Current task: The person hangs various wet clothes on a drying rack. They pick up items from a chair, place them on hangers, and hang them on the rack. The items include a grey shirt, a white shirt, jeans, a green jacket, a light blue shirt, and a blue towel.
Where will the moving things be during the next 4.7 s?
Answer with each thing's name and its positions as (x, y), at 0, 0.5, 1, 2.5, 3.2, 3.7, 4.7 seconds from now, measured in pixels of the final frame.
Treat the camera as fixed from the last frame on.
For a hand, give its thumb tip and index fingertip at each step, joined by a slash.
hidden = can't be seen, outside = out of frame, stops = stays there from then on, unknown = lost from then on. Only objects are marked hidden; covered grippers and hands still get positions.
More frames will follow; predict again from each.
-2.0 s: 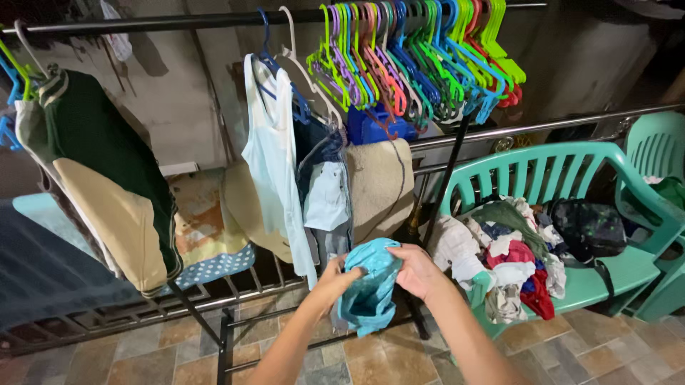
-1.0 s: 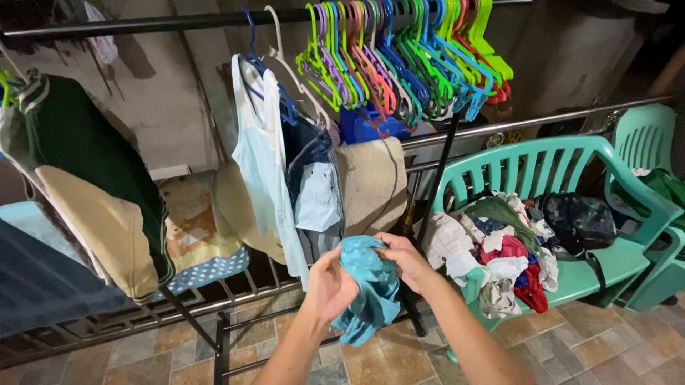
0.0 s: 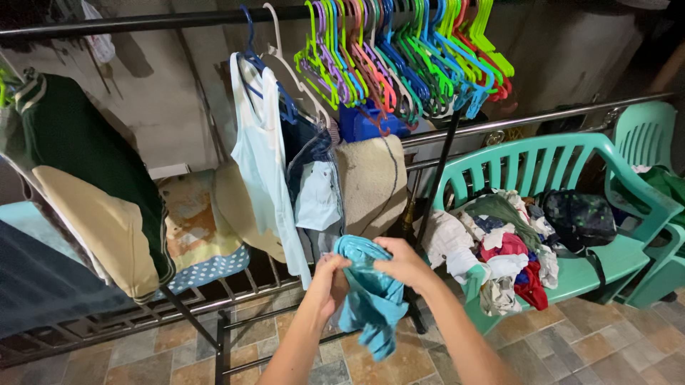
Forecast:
small turquoise shirt: (370, 291) (367, 293) (366, 295) (385, 267) (429, 245) (416, 246) (425, 249)
left hand: (347, 260)/(343, 254) (358, 249)/(375, 251) (352, 252)/(353, 246) (388, 253)/(389, 235) (374, 259)/(380, 260) (408, 237)/(397, 230) (403, 226)/(407, 226)
right hand: (377, 266)/(369, 255) (383, 254)/(371, 231) (376, 257)/(373, 235) (407, 242)/(408, 222) (501, 162)/(497, 154) (429, 211)/(421, 212) (430, 232)/(428, 216)

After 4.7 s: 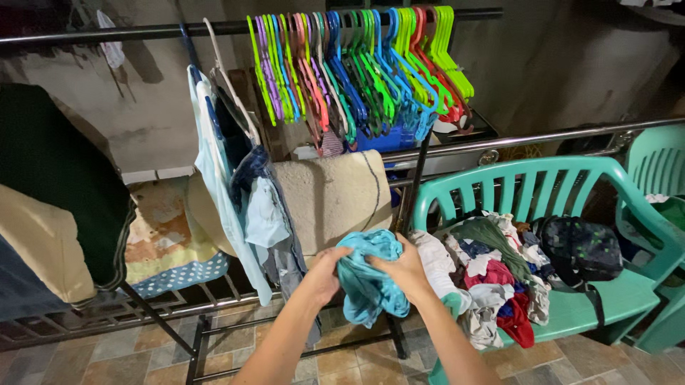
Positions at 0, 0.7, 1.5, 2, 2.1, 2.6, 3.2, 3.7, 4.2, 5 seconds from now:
small turquoise shirt: (369, 276) (378, 290) (373, 289) (367, 292) (369, 286) (372, 285) (427, 271) (362, 274) (356, 274) (361, 277)
left hand: (349, 249)/(355, 249) (367, 263)/(362, 263) (365, 267)/(358, 251) (354, 241)/(363, 231) (365, 251)/(374, 240) (338, 274)/(335, 273) (402, 273)/(410, 274) (378, 242)/(374, 233) (320, 243)/(336, 247) (354, 261)/(367, 257)
right hand: (376, 258)/(377, 239) (386, 259)/(389, 244) (386, 262)/(380, 254) (423, 245)/(423, 235) (409, 258)/(405, 253) (442, 224)/(442, 227) (454, 196)/(451, 205) (384, 258)/(384, 256) (403, 266)/(410, 270) (383, 275)/(372, 279)

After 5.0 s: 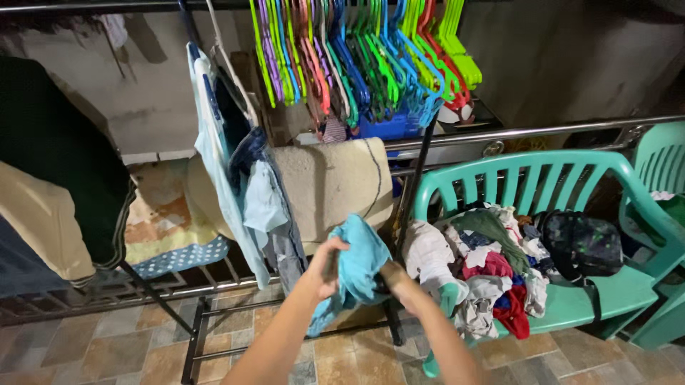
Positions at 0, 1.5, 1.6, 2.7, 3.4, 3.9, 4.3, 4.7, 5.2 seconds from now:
small turquoise shirt: (355, 262) (335, 270) (330, 265) (295, 301) (333, 211) (274, 197) (219, 211) (204, 212) (213, 221)
lime green plastic hanger: (254, 54) (254, 54) (254, 54) (254, 54) (254, 54) (254, 54) (255, 55) (246, 33) (294, 124)
left hand: (348, 245)/(361, 242) (288, 254)/(278, 252) (283, 251)/(270, 255) (283, 261)/(284, 260) (303, 163)/(314, 169) (268, 130)/(280, 134) (225, 139)/(230, 149) (205, 141)/(205, 141) (220, 151)/(223, 150)
right hand: (377, 260)/(366, 264) (379, 206)/(372, 207) (372, 207)/(361, 213) (324, 283)/(312, 279) (376, 160)/(375, 158) (256, 60)/(264, 38) (273, 44)/(275, 28) (283, 39)/(287, 12) (329, 149)/(327, 138)

